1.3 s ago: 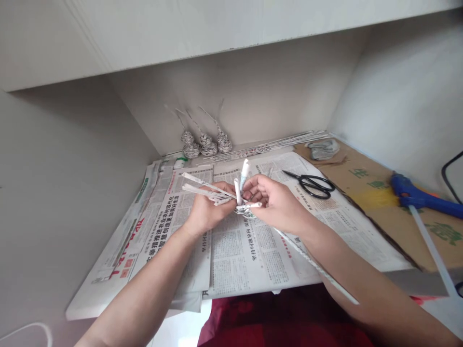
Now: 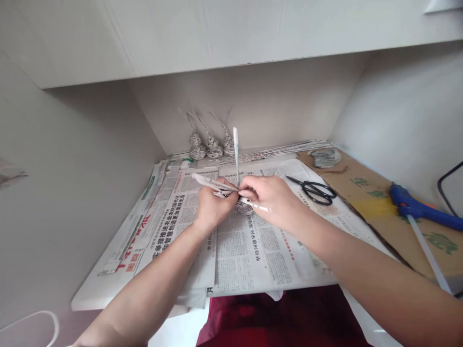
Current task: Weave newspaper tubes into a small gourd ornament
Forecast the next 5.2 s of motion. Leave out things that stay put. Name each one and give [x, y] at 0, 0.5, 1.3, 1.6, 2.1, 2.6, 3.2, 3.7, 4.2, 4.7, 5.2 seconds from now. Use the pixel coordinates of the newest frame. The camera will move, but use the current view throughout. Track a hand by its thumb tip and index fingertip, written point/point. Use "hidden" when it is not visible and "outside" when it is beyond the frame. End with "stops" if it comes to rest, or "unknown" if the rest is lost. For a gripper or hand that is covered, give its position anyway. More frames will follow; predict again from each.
left hand: [237, 192]/[235, 192] [238, 192]/[235, 185] [243, 196]/[246, 195] [241, 196]/[247, 197] [242, 197]/[248, 199] [242, 191]/[239, 184] [236, 195]/[240, 194] [238, 197]/[241, 199] [238, 194]/[237, 195] [237, 197]/[237, 193] [241, 194]/[241, 187]
right hand: [244, 193]/[243, 197] [245, 190]/[242, 191] [247, 186]/[251, 190] [249, 187]/[249, 191] [249, 189]/[247, 191] [251, 188]/[240, 187] [249, 190]/[246, 188] [243, 191]/[244, 192] [247, 194]/[241, 193] [253, 193]/[241, 194] [251, 201]/[239, 196]

